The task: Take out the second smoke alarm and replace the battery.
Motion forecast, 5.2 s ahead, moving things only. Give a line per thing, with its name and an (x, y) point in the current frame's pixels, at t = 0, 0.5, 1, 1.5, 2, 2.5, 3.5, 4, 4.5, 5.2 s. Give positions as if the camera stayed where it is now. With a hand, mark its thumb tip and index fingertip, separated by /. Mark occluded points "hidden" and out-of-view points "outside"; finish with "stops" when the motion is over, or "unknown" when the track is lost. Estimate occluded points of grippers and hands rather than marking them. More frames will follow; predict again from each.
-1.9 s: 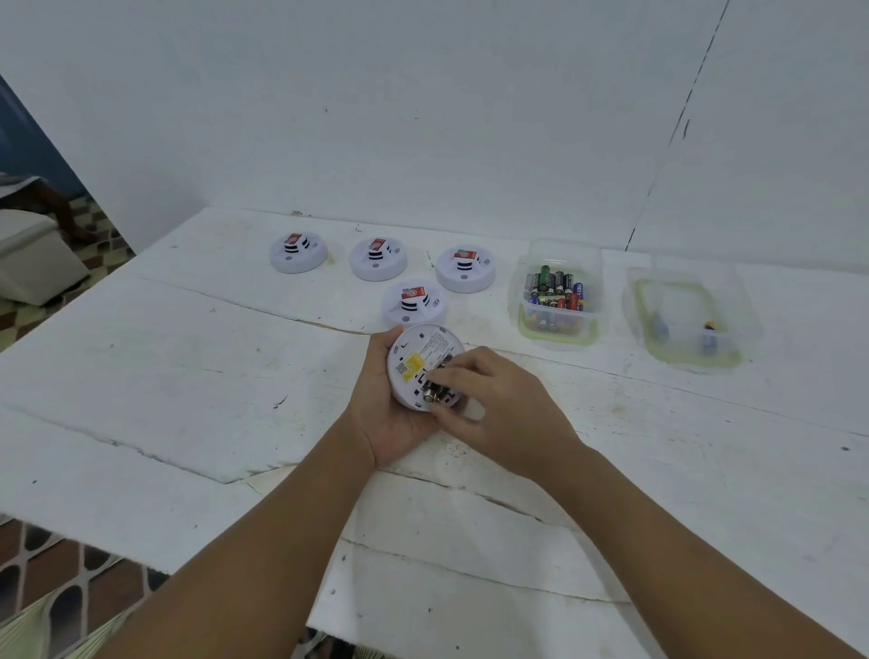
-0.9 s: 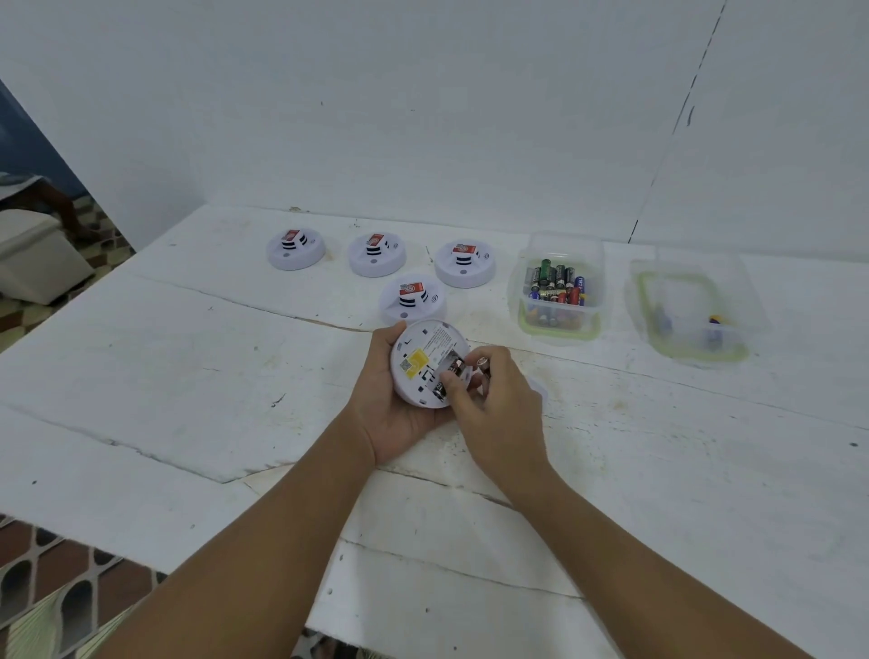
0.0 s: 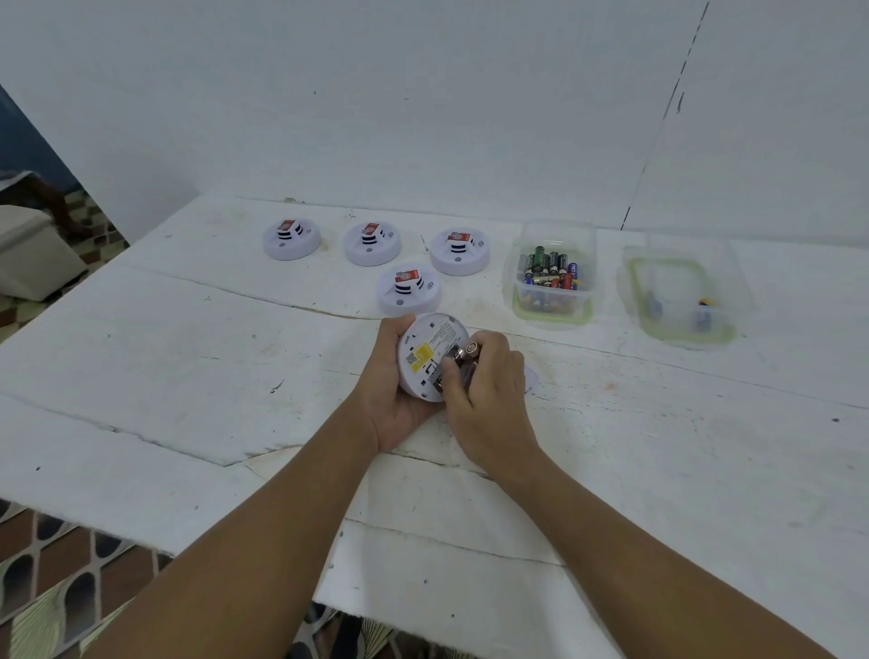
white round smoke alarm: (434, 356) (465, 346) (613, 339) (607, 338) (607, 339) (555, 328) (469, 312) stops
black AA battery: (471, 349) (561, 325) (717, 267) (716, 268) hidden hidden hidden hidden hidden hidden
black AA battery: (455, 365) (538, 333) (681, 273) hidden hidden hidden (684, 292) stops
blue and yellow AA battery: hidden hidden hidden hidden hidden hidden (527, 281) (529, 276) (514, 229) (505, 318)
left hand: (415, 322)/(459, 335) (444, 308)/(481, 320) (608, 289)/(635, 316) (601, 295)/(635, 320) (599, 295)/(634, 323) (546, 282)/(584, 313) (451, 272)/(495, 296) stops
right hand: (448, 363)/(464, 352) (552, 322)/(541, 310) (692, 263)/(713, 260) (702, 265)/(703, 279) (699, 278)/(682, 267) (628, 259)/(613, 259) (532, 279)/(526, 281) (540, 278)/(532, 269) (510, 233)/(495, 216) (491, 318)/(510, 311)

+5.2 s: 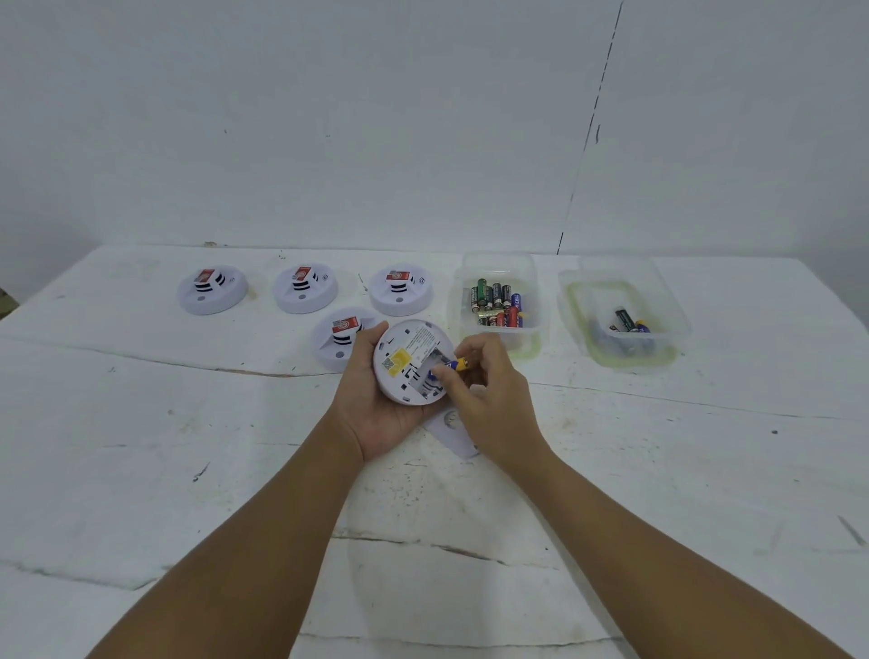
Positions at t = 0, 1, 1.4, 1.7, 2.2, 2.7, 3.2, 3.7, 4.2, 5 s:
blue and yellow AA battery: (452, 365) (437, 370) (440, 374) (441, 371) (434, 378) (430, 384) (427, 383) (432, 366) stops
right hand: (438, 367)/(457, 357) (429, 388)/(445, 359) (430, 382)/(452, 368) (428, 380)/(453, 360) (449, 363)/(451, 365) (445, 371)/(449, 375) (442, 375)/(439, 370) (476, 329)/(472, 324) (518, 298)/(496, 307) (535, 296)/(521, 290)

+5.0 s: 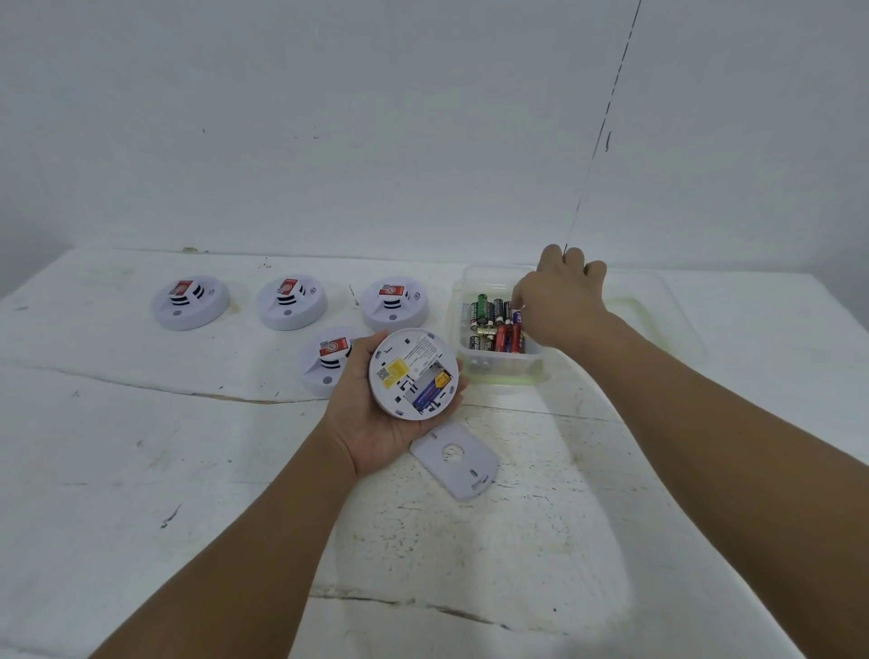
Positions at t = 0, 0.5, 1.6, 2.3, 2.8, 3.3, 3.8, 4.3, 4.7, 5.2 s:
blue and yellow AA battery: hidden hidden hidden (479, 280) (435, 370) (440, 385) (445, 378) (427, 384) stops
right hand: (539, 314)/(523, 307) (540, 322)/(532, 313) (508, 351)/(506, 336) (472, 285)/(475, 280) (428, 375)/(435, 365) (419, 387)/(430, 381) (444, 375)/(466, 374) (421, 405)/(423, 396) (418, 398)/(426, 369) (417, 403)/(430, 380)

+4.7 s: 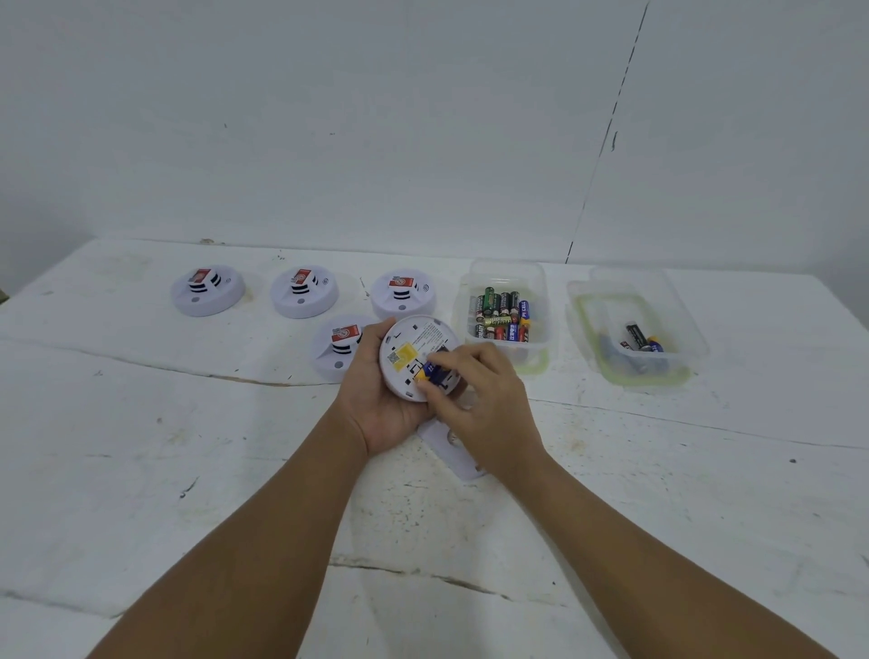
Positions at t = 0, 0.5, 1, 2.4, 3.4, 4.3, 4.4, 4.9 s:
white round smoke alarm: (420, 357) (420, 358) (421, 359) (422, 360) (418, 362) (412, 371) (423, 379) (441, 399)
white plastic mounting plate: (454, 447) (454, 447) (454, 447) (454, 447) (454, 447) (500, 392) (475, 398) (454, 410)
blue and yellow AA battery: (441, 376) (441, 379) (442, 380) hidden (436, 382) (433, 384) (438, 410) hidden
blue and yellow AA battery: (428, 370) (433, 368) (436, 368) (435, 367) (429, 371) (424, 377) (428, 400) hidden
left hand: (405, 326)/(448, 340) (407, 328)/(450, 341) (410, 327)/(450, 343) (407, 328)/(452, 342) (398, 329)/(441, 338) (386, 336)/(427, 335) (401, 342)/(447, 343) (423, 359)/(476, 371)
right hand: (426, 383)/(434, 356) (425, 387)/(437, 366) (428, 386)/(429, 361) (430, 385)/(437, 363) (451, 367)/(458, 364) (472, 411)/(502, 354) (449, 414)/(476, 347) (433, 417)/(433, 373)

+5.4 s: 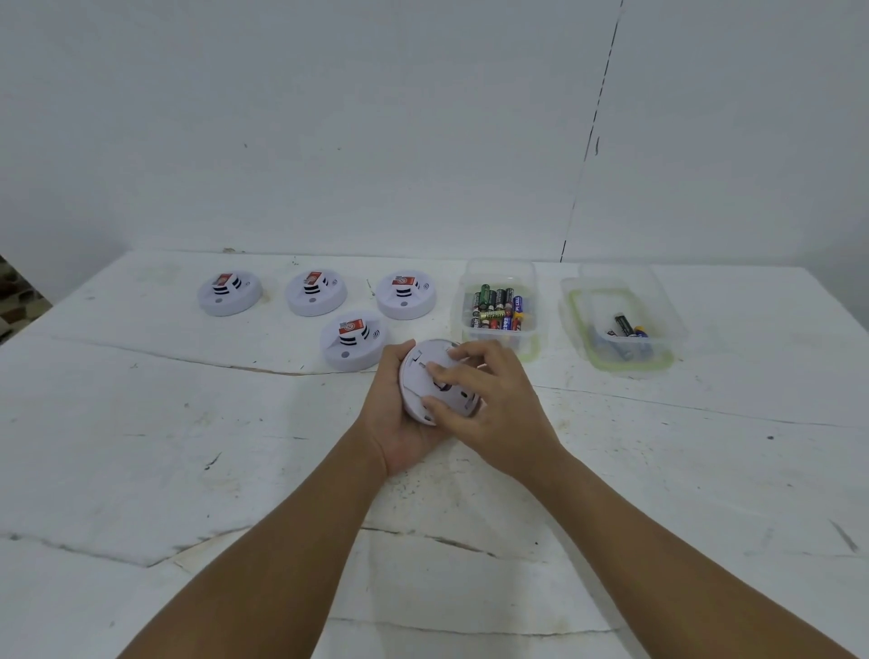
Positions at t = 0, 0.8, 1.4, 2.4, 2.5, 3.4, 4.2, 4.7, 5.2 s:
white round smoke alarm: (439, 382) (443, 383) (446, 370) (461, 380) stops
white plastic mounting plate: (443, 383) (446, 383) (457, 374) hidden hidden hidden hidden hidden hidden
left hand: (419, 343)/(470, 359) (424, 345)/(470, 359) (442, 324)/(470, 344) (429, 374)/(436, 370) stops
right hand: (430, 399)/(433, 368) (428, 392)/(461, 358) (463, 357)/(459, 353) (465, 415)/(472, 352) (465, 415)/(475, 351) (474, 419)/(477, 354) stops

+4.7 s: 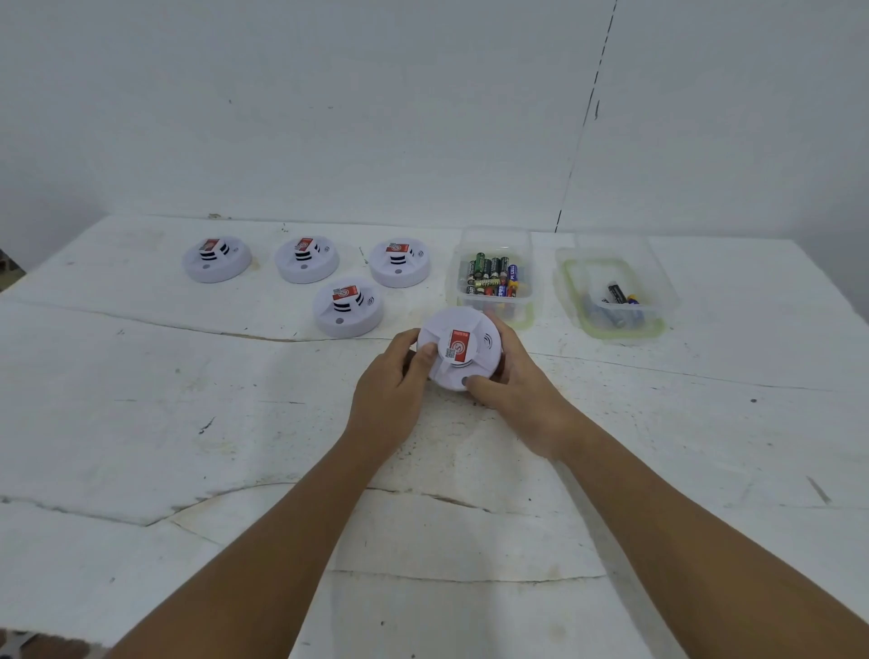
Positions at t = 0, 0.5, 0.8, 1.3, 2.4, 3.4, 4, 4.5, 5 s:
right hand: (470, 386)/(471, 322) (468, 385)/(470, 321) (471, 385)/(473, 321) (469, 380)/(469, 319) (475, 374)/(466, 321) stops

